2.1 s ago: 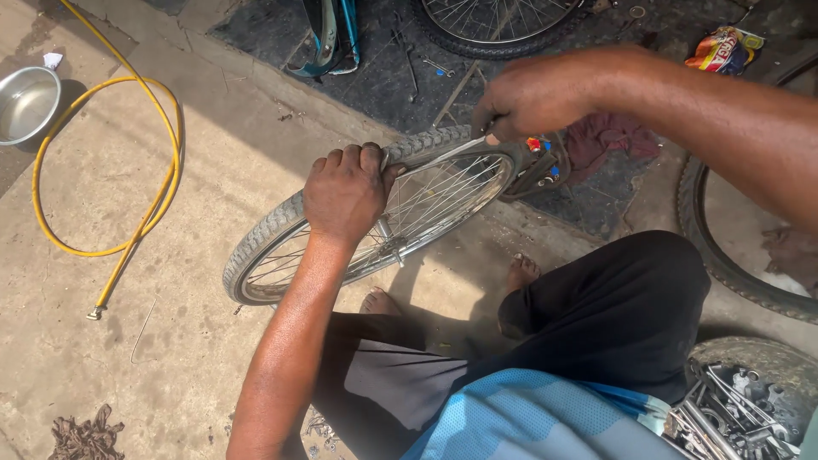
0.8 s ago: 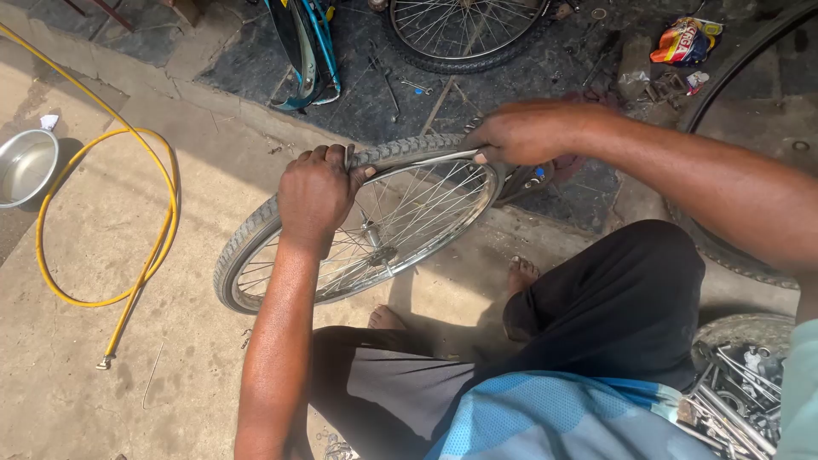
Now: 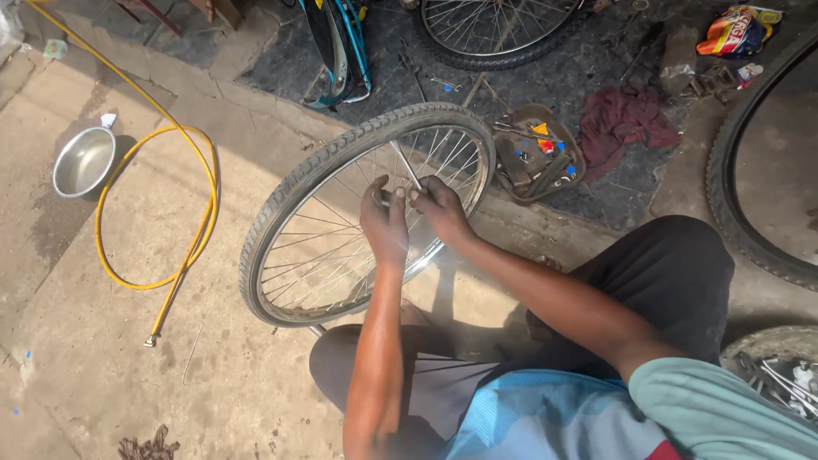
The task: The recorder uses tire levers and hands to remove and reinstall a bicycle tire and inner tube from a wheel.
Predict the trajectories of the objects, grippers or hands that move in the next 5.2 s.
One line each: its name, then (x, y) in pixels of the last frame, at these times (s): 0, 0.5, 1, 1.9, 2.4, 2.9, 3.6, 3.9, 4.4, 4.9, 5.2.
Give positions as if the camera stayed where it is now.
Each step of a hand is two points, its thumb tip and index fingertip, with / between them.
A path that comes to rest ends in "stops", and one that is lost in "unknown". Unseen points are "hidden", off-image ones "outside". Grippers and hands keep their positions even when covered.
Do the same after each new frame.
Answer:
bicycle wheel with grey tire: (368, 215) (375, 227) (368, 228) (378, 245) (382, 244) (382, 246) (379, 243) (372, 242) (384, 254) stops
red-handled screwdriver: (412, 176) (421, 194) (428, 204) (478, 238) (466, 213) (473, 221) (481, 223) (468, 229) (449, 208) (445, 232) (450, 226)
dark metal tire lever: (385, 202) (443, 242) (475, 219) (477, 172) (478, 146) (485, 140) (484, 150) (501, 141) (473, 191) (517, 178) (508, 143)
left hand: (404, 196)/(390, 182) (424, 183)/(400, 162) (430, 185)/(403, 164) (475, 211)/(442, 194) (466, 197)/(439, 177) (470, 199)/(444, 175) (479, 204)/(451, 180) (462, 204)/(442, 185) (452, 204)/(443, 200) (446, 200)/(445, 201) (454, 205)/(451, 203)
right hand: (415, 200)/(414, 199) (429, 209)/(414, 212) (483, 212)/(482, 230) (511, 147)/(517, 142) (483, 161)/(490, 159) (507, 143)/(500, 132) (489, 158)/(493, 143) (523, 144)/(519, 143) (465, 215)/(462, 209) (532, 190)/(532, 180) (520, 149)/(521, 143)

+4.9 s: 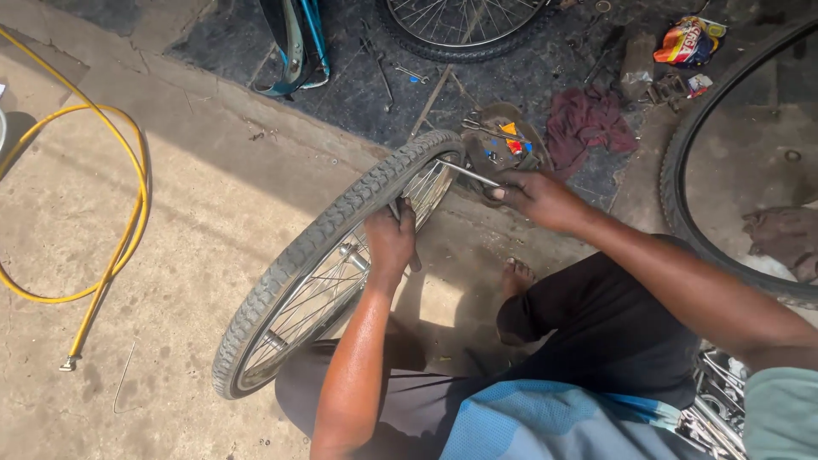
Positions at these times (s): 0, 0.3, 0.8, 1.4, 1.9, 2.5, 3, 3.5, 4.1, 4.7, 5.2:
bicycle wheel with grey tire: (340, 261) (339, 257) (333, 250) (342, 255) (350, 270) (367, 243) (372, 234) (390, 238) (392, 265) (386, 235) (395, 238)
red-handled screwdriver: (405, 235) (410, 228) (431, 240) (425, 227) (424, 246) (406, 231) (419, 230) (451, 270) (471, 283) (437, 233) (454, 246)
dark metal tire lever: (479, 178) (474, 144) (480, 157) (477, 177) (504, 186) (538, 197) (525, 145) (546, 135) (561, 202) (564, 165) (551, 153)
left hand: (406, 202)/(404, 202) (415, 206)/(410, 203) (434, 212)/(426, 205) (429, 193)/(420, 179) (427, 196)/(416, 193) (397, 186)/(399, 176) (426, 208)/(418, 181) (462, 260)/(449, 248) (477, 257)/(453, 244) (437, 209)/(441, 189) (467, 226)/(462, 219)
right hand: (494, 191)/(494, 180) (489, 152)/(487, 144) (490, 175)/(482, 164) (482, 193)/(481, 197) (428, 237)/(424, 247) (543, 224)/(538, 207) (541, 164)/(541, 148) (553, 143)/(565, 129) (572, 226)/(564, 206) (596, 196)/(591, 169) (595, 168)/(569, 140)

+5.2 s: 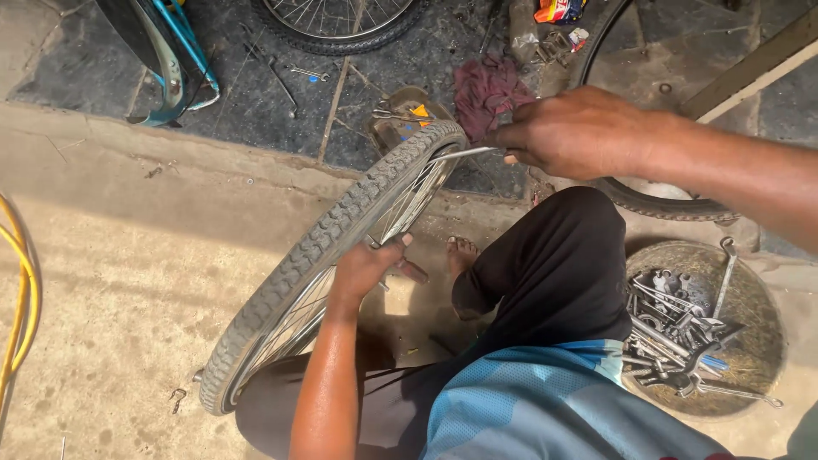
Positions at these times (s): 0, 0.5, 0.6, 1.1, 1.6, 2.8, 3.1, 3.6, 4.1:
bicycle wheel with grey tire: (332, 266) (331, 263) (333, 262) (319, 275) (322, 272) (329, 273) (325, 272) (347, 246) (353, 245)
red-handled screwdriver: (396, 261) (404, 265) (407, 268) (409, 279) (383, 251) (421, 277) (421, 260) (388, 220) (393, 222)
dark metal tire lever: (473, 152) (457, 118) (455, 125) (439, 130) (449, 162) (443, 156) (442, 155) (440, 281) (426, 317)
left hand: (405, 238)/(398, 230) (414, 249)/(404, 247) (414, 248)/(401, 236) (420, 250)/(398, 223) (382, 221)/(385, 223) (425, 253)/(399, 232) (424, 234)/(398, 224) (381, 193)/(381, 189) (389, 192)/(380, 175)
right hand: (517, 162)/(487, 137) (489, 126)/(483, 119) (499, 129)/(475, 124) (491, 128)/(474, 132) (480, 169)/(473, 147) (482, 136)/(481, 131) (461, 159)/(468, 149) (421, 265)/(422, 270) (419, 229)/(414, 231)

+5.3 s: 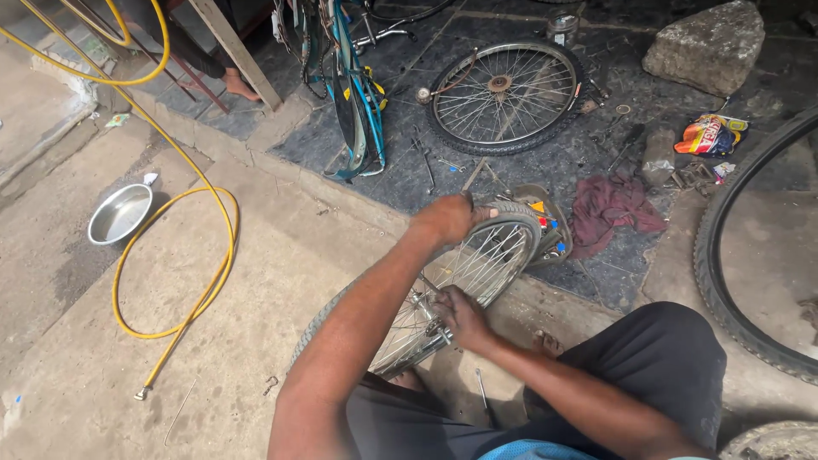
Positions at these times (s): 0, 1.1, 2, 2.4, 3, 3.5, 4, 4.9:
bicycle wheel with grey tire: (419, 294) (432, 286) (416, 270) (426, 263) (421, 289) (408, 296) (397, 306) (416, 299)
red-handled screwdriver: (435, 291) (527, 250) (518, 272) (518, 247) (499, 276) (506, 263) (514, 265) (515, 271)
left hand: (498, 212)/(466, 211) (466, 215)/(447, 223) (475, 228)/(458, 226) (472, 234)/(453, 238) (464, 231)/(448, 230) (449, 233)/(436, 231) (408, 259)/(403, 270) (438, 274)/(430, 278)
right hand: (434, 311)/(437, 302) (541, 253)/(547, 252) (542, 298)/(521, 266) (537, 252)/(525, 244) (514, 303)/(504, 273) (516, 281)/(501, 253) (529, 279)/(524, 268) (544, 287)/(522, 263)

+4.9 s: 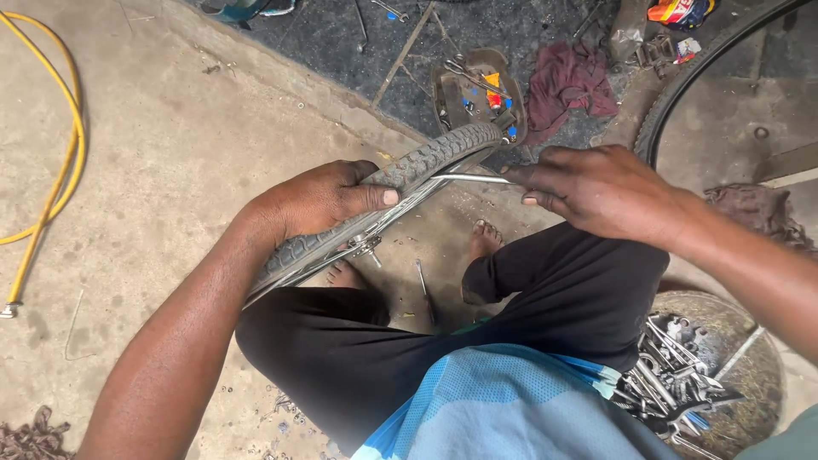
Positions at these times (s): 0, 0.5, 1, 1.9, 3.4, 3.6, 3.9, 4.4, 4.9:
bicycle wheel with grey tire: (364, 224) (374, 235) (358, 225) (311, 242) (355, 241) stops
red-handled screwdriver: (501, 180) (513, 172) (497, 187) (392, 222) (520, 255) (523, 252) (591, 214) (545, 210) (524, 156)
left hand: (399, 194)/(378, 186) (420, 216)/(403, 209) (424, 213)/(389, 193) (393, 157)/(365, 144) (404, 165)/(337, 147) (418, 168)/(350, 139) (426, 171)/(362, 141) (407, 165)/(336, 144) (422, 188)/(356, 169)
right hand: (539, 205)/(511, 168) (551, 179)/(510, 157) (523, 217)/(498, 182) (385, 232)/(381, 226) (543, 276)/(524, 239) (545, 275)/(529, 238) (599, 244)/(603, 207) (566, 235)/(559, 203) (540, 160)/(565, 163)

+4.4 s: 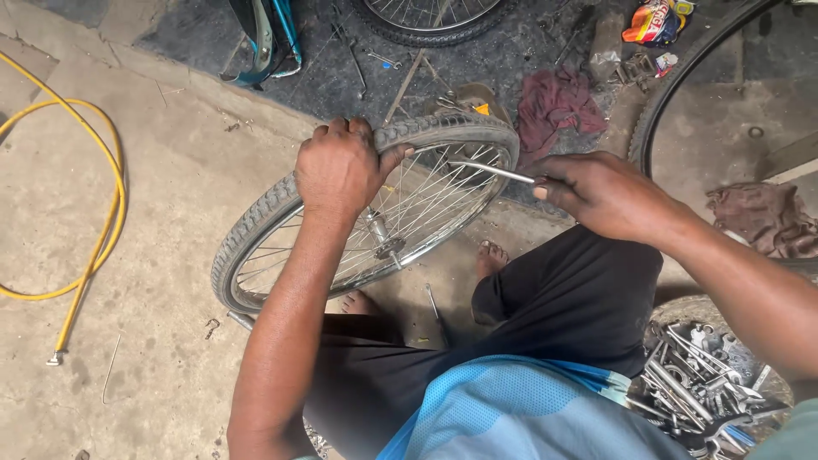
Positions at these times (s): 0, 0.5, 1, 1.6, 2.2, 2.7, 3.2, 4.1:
bicycle wheel with grey tire: (368, 220) (372, 214) (374, 222) (369, 216) (362, 222) (385, 219) (393, 220) (378, 215)
red-handled screwdriver: (518, 178) (496, 136) (509, 162) (446, 219) (454, 171) (406, 222) (518, 226) (500, 179)
left hand: (409, 154)/(354, 140) (420, 167)/(370, 158) (441, 172)/(404, 149) (376, 164)/(341, 130) (371, 184)/(324, 181) (408, 188)/(368, 169) (426, 186)/(380, 161) (426, 192)/(379, 177)
right hand: (534, 194)/(529, 174) (507, 135)/(529, 140) (508, 170)/(504, 160) (451, 236)/(444, 219) (470, 171)/(475, 178) (394, 241)/(397, 221) (539, 239)/(526, 222) (516, 193)/(515, 189)

